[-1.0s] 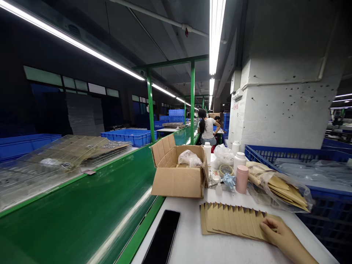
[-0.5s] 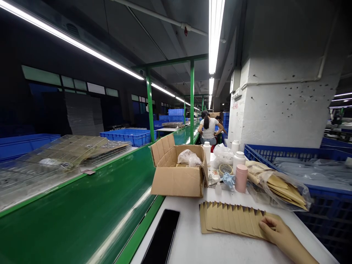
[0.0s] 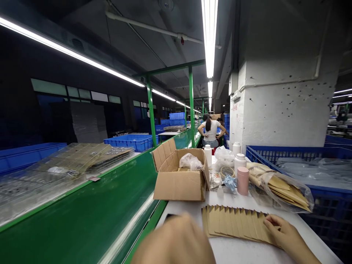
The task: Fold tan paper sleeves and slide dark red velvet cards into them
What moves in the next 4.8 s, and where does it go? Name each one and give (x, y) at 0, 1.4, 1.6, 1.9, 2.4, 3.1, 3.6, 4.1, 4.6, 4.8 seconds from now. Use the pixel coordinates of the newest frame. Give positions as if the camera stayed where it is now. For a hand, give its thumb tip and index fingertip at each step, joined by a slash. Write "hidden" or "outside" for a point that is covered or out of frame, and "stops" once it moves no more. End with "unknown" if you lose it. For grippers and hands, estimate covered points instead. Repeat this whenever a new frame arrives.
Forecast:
stack of tan sleeves with dark red edges: hidden (172, 179) (172, 179) (170, 176) (247, 176) (251, 206) (251, 211) (305, 248) (306, 259) (306, 257)
left hand: (206, 259)/(216, 259) (176, 205)/(179, 200) (177, 205)/(179, 199) (176, 202)/(179, 195) (183, 180)/(181, 169) unknown
right hand: (263, 220)/(264, 226) (171, 185)/(171, 177) (165, 188)/(171, 186) (171, 178)/(173, 172) (253, 173)/(247, 165) (249, 218)/(257, 193) (257, 211)/(263, 188) (323, 248)/(318, 239) (331, 243)/(315, 241) outside/(348, 256)

